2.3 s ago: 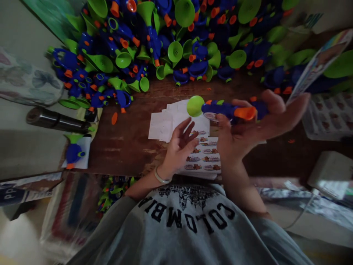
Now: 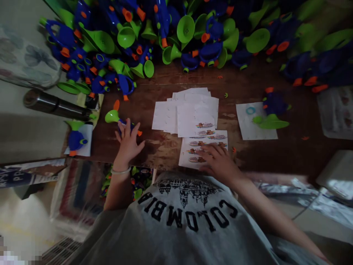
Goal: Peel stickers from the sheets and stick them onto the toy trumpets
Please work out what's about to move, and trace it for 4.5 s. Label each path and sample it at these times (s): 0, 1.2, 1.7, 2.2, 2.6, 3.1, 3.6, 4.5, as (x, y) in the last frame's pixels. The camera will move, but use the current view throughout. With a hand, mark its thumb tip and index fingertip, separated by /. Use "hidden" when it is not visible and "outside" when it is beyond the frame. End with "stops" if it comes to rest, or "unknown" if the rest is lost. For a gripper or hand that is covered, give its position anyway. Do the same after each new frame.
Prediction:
nearly empty sticker sheet: (197, 118) (188, 139) (193, 136) (191, 143) (193, 145) (189, 139) (188, 138) (190, 130)
oval cartoon sticker: (205, 133) hidden hidden (204, 158) (206, 158) (205, 152) (203, 147) (204, 137)
oval cartoon sticker: (204, 125) (199, 148) (201, 144) (203, 149) (200, 153) (230, 117) (233, 113) (228, 130)
left hand: (148, 138)/(140, 124) (195, 120)/(193, 109) (193, 116)/(193, 106) (198, 122)/(198, 111) (197, 120)/(198, 111) (184, 107)/(182, 101) (184, 105)/(180, 101) (191, 104)/(193, 102)
right hand: (200, 159)/(198, 151) (211, 138)/(202, 138) (214, 143)/(206, 144) (208, 143)/(204, 140) (212, 146)/(202, 151) (217, 150)/(235, 132) (213, 146)/(238, 128) (219, 139)/(215, 140)

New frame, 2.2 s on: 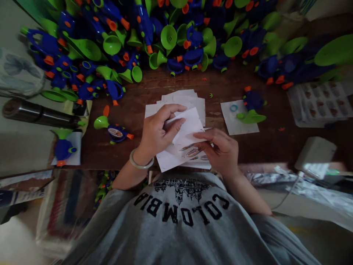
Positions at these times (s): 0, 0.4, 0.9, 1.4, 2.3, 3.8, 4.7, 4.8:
nearly empty sticker sheet: (179, 140) (181, 142) (177, 136) (175, 134) (179, 129) (170, 107) stops
oval cartoon sticker: (192, 152) (194, 153) (192, 147) (191, 143) (193, 135) (186, 140) (177, 134) (177, 134)
oval cartoon sticker: (190, 144) (188, 148) (209, 113) (212, 109) (212, 126) (210, 93) (202, 96) (203, 95)
left hand: (184, 120)/(183, 110) (183, 118)/(183, 110) (171, 107)/(169, 102) (170, 105)/(166, 102) (178, 105)/(180, 103) unknown
right hand: (196, 139)/(191, 137) (199, 141)/(190, 147) (203, 144)/(214, 125) (200, 142)/(217, 122) (206, 135)/(202, 136) (196, 129)/(221, 93) (186, 129)/(213, 98) (186, 128)/(214, 97)

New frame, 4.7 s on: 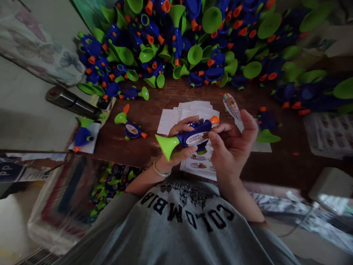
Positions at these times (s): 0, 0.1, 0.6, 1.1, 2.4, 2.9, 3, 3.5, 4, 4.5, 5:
blue and green toy trumpet: (192, 135) (192, 136) (191, 134) (192, 133) (193, 134) (191, 134) (191, 134) (190, 136) (223, 119) (202, 133) (202, 135)
oval cartoon sticker: (197, 138) (197, 138) (197, 136) (201, 135) (199, 139) (196, 137) (195, 138) (196, 139) (215, 123) hidden hidden
oval cartoon sticker: (232, 107) (232, 106) (233, 105) (232, 106) (231, 106) (230, 106) (230, 106) (232, 103) (302, 91) (205, 138) (202, 141)
left hand: (197, 148)/(191, 132) (197, 147)/(191, 131) (194, 143)/(190, 131) (194, 146)/(191, 131) (195, 155)/(194, 131) (195, 147)/(191, 133) (195, 149)/(192, 134) (194, 150)/(192, 135) (202, 149)/(196, 124) (197, 153)/(199, 121) (200, 151)/(205, 126)
right hand: (208, 134)/(241, 110) (209, 134)/(241, 110) (208, 132)/(242, 109) (213, 131)/(242, 108) (209, 133)/(240, 110) (206, 132)/(239, 112) (206, 132)/(240, 113) (204, 128)/(242, 107) (210, 130)/(258, 105) (210, 133)/(214, 132) (204, 136)/(207, 133)

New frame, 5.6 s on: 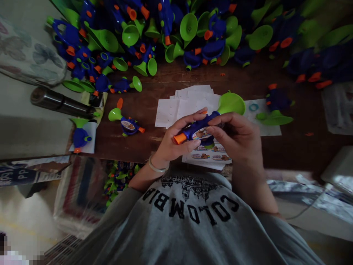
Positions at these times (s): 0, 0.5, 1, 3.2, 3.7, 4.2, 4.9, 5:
blue and green toy trumpet: (202, 127) (203, 124) (204, 127) (141, 125) stops
oval cartoon sticker: (202, 133) (200, 133) (204, 131) (143, 126) stops
heap of toy trumpets: (191, 28) (191, 28) (191, 28) (195, 5) (190, 18) (185, 30) (176, 51) (176, 51)
left hand: (201, 143)/(205, 117) (201, 141)/(205, 119) (201, 143)/(204, 121) (194, 120)/(191, 107) (195, 123)/(191, 108) (193, 123)/(190, 112) (191, 121)/(188, 112) (189, 125)/(185, 123)
right hand: (204, 128)/(207, 124) (205, 126)/(204, 126) (211, 120)/(263, 77) (220, 64)/(215, 55) outside unknown

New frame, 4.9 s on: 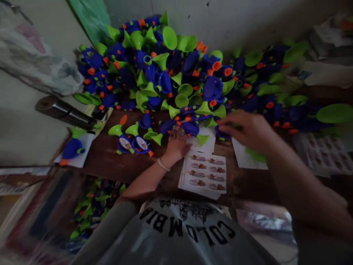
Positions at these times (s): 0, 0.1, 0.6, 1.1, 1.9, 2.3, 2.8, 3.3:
blue and green toy trumpet: (125, 142) (125, 142) (117, 149) hidden hidden hidden hidden hidden
blue and green toy trumpet: (140, 143) (140, 143) (135, 150) hidden hidden hidden hidden hidden
full sticker sheet: (205, 173) (205, 173) (205, 173) (203, 173) (211, 170) (204, 179) (203, 186) (203, 179)
oval cartoon sticker: (142, 144) (142, 144) (136, 150) hidden hidden hidden hidden hidden
left hand: (189, 145)/(187, 137) (187, 150)/(184, 147) (144, 156)/(131, 142) (118, 203)/(108, 217) (198, 179)/(197, 165) (197, 180)/(195, 176) (198, 182)/(200, 184) (194, 180)/(197, 182)
right hand: (218, 128)/(215, 126) (208, 168)/(205, 167) (206, 184)/(197, 176) (206, 181)/(204, 183) (218, 185)/(218, 169) (219, 180)/(217, 177) (201, 196)/(199, 200) (205, 183)/(224, 177)

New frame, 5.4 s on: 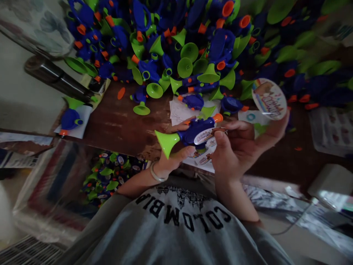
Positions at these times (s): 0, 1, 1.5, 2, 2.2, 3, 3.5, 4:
blue and green toy trumpet: (193, 133) (196, 130) (195, 131) (197, 128) (222, 119) (200, 127) stops
oval cartoon sticker: (205, 136) (203, 134) (201, 135) (197, 133) (213, 123) hidden hidden hidden
oval cartoon sticker: (269, 99) (259, 103) (259, 96) (249, 92) (323, 110) (204, 135) stops
left hand: (194, 147)/(192, 131) (195, 144)/(186, 131) (195, 145)/(184, 134) (189, 132)/(192, 124) (204, 147)/(198, 123) (197, 149)/(191, 120) (200, 150)/(194, 121) (197, 144)/(192, 123)
right hand: (215, 132)/(249, 107) (210, 133)/(273, 113) (216, 126)/(274, 100) (219, 125)/(269, 95) (217, 130)/(297, 117) (211, 130)/(216, 128) (213, 130)/(217, 128) (209, 131)/(217, 129)

